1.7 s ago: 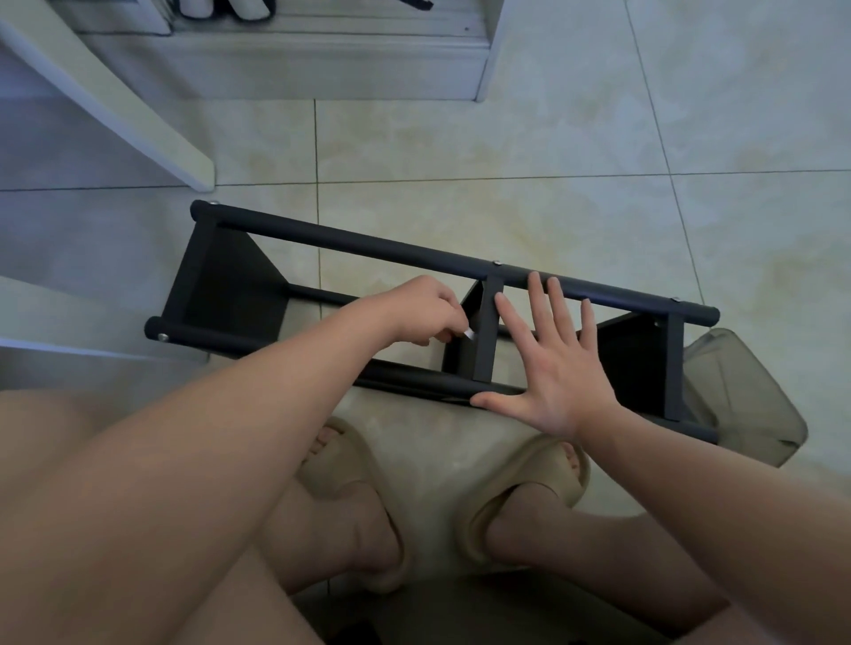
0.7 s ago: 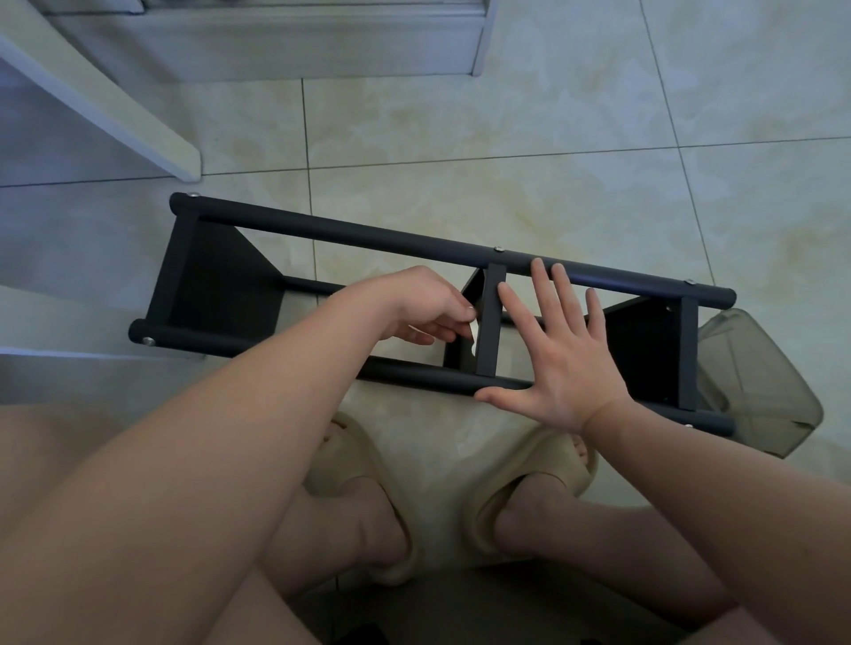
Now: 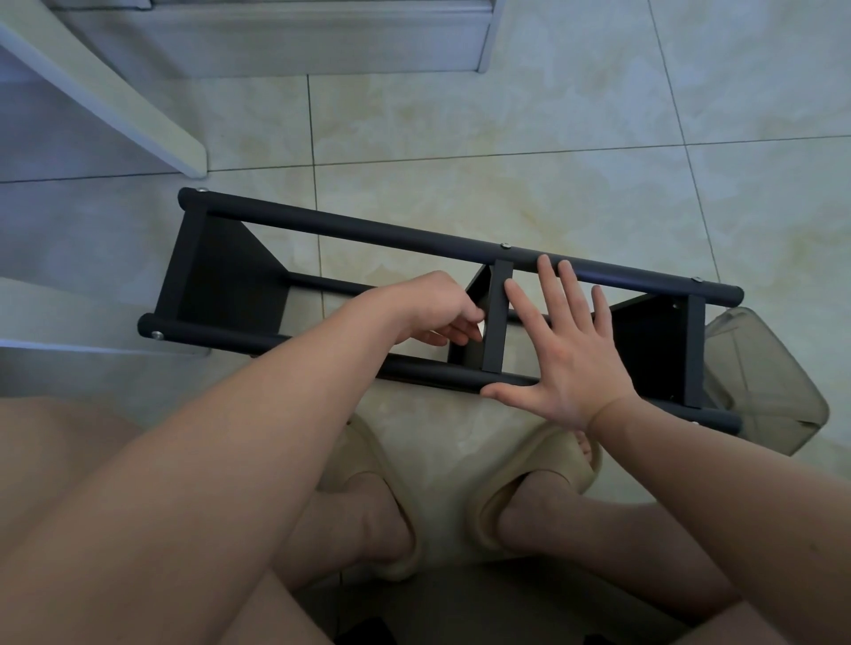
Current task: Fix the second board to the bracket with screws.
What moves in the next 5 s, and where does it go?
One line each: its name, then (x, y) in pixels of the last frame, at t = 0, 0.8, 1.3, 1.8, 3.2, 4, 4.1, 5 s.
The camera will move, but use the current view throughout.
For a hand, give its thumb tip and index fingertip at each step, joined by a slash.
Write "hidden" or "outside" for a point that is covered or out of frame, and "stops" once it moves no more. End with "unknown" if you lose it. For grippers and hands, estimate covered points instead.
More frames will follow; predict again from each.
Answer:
small silver wrench: (480, 326) (470, 339) (468, 351) (466, 325) (480, 316) (476, 330) (475, 332) (467, 350)
left hand: (479, 314)/(485, 325) (452, 330)/(462, 344) (447, 349)/(457, 358) (450, 328)/(459, 325) (479, 300)/(481, 305) (470, 314)/(473, 326) (468, 317)/(471, 328) (446, 350)/(452, 360)

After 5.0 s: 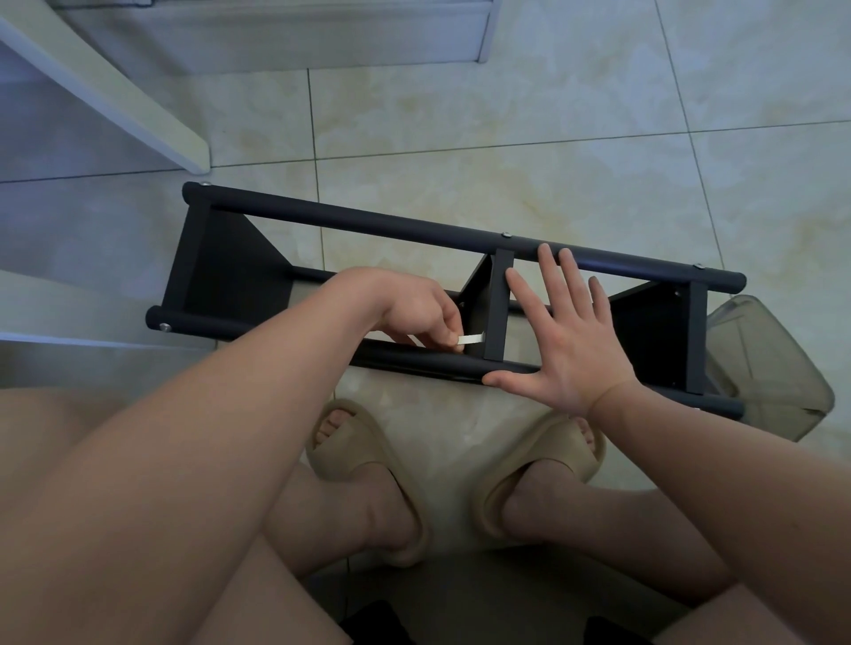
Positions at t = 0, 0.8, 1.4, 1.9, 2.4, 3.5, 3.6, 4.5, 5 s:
small silver wrench: (469, 339) (478, 316) (481, 312) (480, 318) (476, 322) (469, 340) (470, 331) (475, 253) (432, 234)
left hand: (448, 340)/(454, 349) (475, 298)/(478, 304) (480, 292)/(481, 297) (475, 306)/(477, 312) (464, 309)/(470, 317) (447, 341)/(456, 349) (449, 330)/(456, 338) (477, 223)/(469, 241) (417, 197)/(413, 212)
right hand: (482, 370)/(513, 269) (482, 370)/(513, 269) (482, 370)/(512, 269) (482, 369)/(513, 268) (482, 369)/(513, 268) (482, 369)/(512, 268) (482, 369)/(512, 268) (487, 366)/(513, 261) (530, 249)/(536, 233)

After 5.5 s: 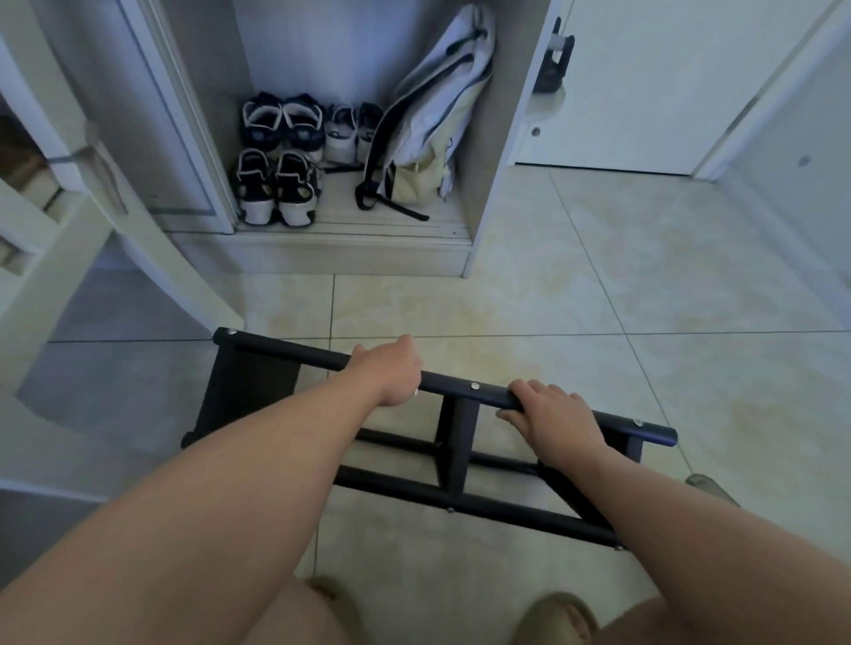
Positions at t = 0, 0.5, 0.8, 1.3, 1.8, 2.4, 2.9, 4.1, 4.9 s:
black three-tier rack: (455, 440) (448, 399) stops
small silver wrench: (416, 392) (422, 406) (425, 414) (430, 427) (454, 441) (481, 385) (422, 380) (440, 427) (449, 428)
left hand: (407, 362)/(403, 370) (409, 408)/(405, 413) (404, 437)/(402, 438) (427, 420)/(418, 427) (466, 405)/(461, 424) (482, 364)/(480, 377) (422, 370)/(422, 375) (436, 414)/(435, 419) (449, 420)/(451, 425)
right hand: (497, 408)/(513, 399) (486, 443)/(489, 432) (480, 472)/(484, 464) (496, 449)/(502, 414) (567, 467)/(583, 373) (517, 389)/(532, 323) (454, 419)/(462, 357) (444, 469)/(457, 395) (444, 468)/(456, 396)

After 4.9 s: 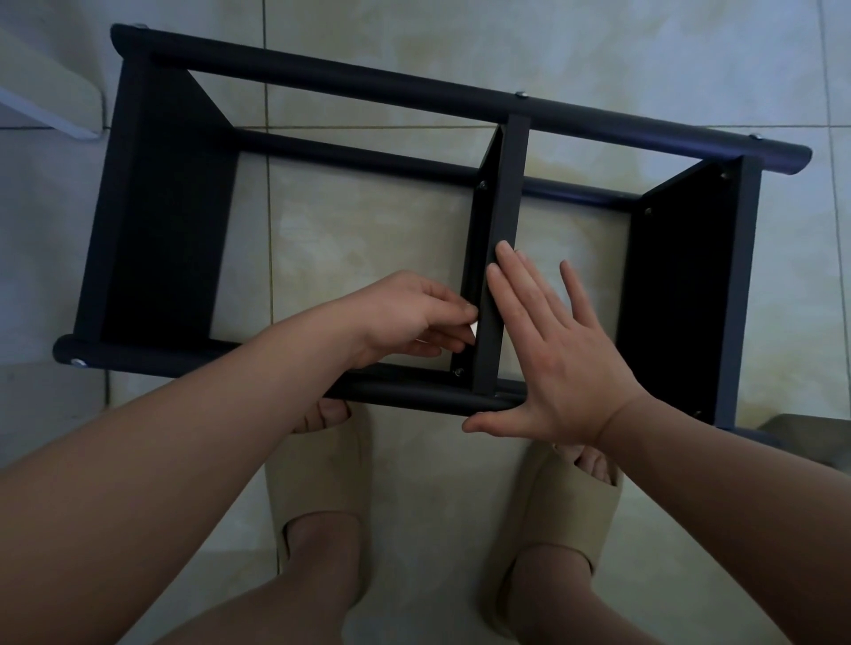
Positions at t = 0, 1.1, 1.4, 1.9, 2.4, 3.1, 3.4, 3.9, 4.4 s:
small silver wrench: (473, 327) (471, 329) (470, 332) (462, 342) (453, 355) (453, 354) (467, 324) (473, 314) (472, 325)
left hand: (475, 311)/(478, 320) (472, 313)/(473, 326) (473, 317)/(472, 331) (454, 326)/(455, 338) (430, 352)/(440, 362) (442, 359)/(453, 351) (467, 312)/(468, 321) (477, 300)/(481, 307) (474, 315)/(477, 319)

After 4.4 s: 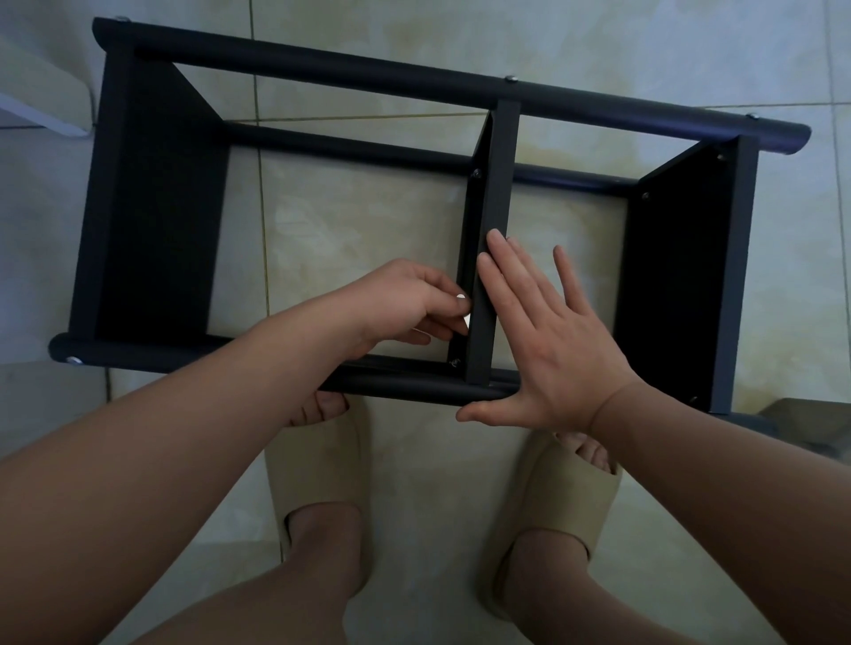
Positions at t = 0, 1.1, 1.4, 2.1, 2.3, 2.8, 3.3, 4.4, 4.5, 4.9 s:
small silver wrench: (465, 315) (462, 325) (458, 332) (448, 350) (449, 355) (449, 343) (463, 313) (463, 326) (461, 328) (456, 336)
left hand: (467, 306)/(470, 310) (461, 314)/(463, 326) (451, 319)/(452, 330) (428, 353)/(439, 363) (429, 359)/(436, 367) (437, 347)/(447, 341) (462, 303)/(467, 311) (461, 318)/(465, 327) (460, 320)/(464, 329) (446, 325)/(454, 334)

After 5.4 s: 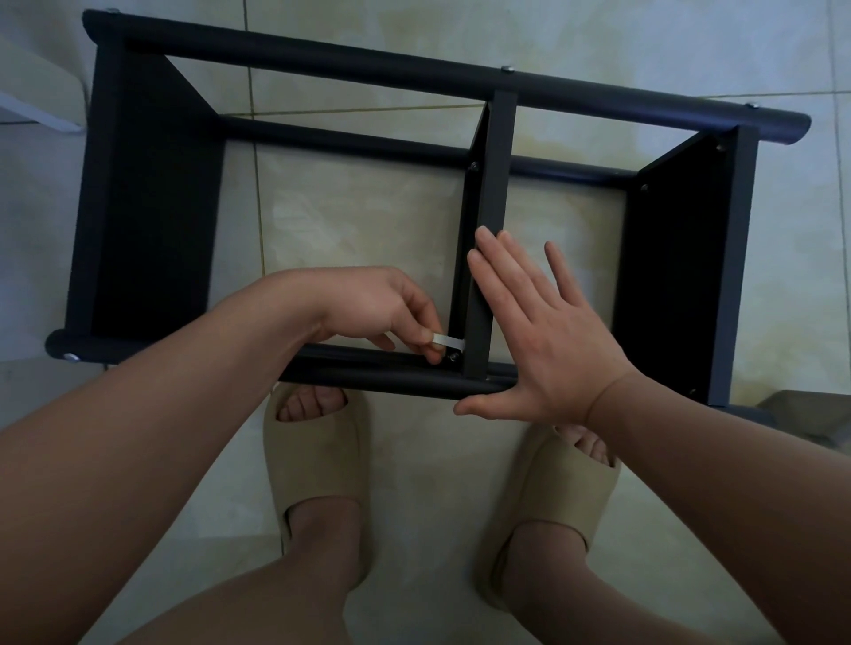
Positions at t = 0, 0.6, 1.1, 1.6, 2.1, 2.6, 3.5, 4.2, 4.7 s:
small silver wrench: (447, 342) (444, 347) (453, 331) (461, 315) (461, 318) (456, 324) (447, 344) (442, 342) (459, 315)
left hand: (427, 338)/(439, 350) (428, 354)/(441, 348) (456, 315)/(460, 317) (463, 304)/(464, 305) (462, 306)/(466, 314) (453, 311)/(458, 323) (432, 342)/(438, 354) (432, 345)/(443, 339) (461, 302)/(462, 310)

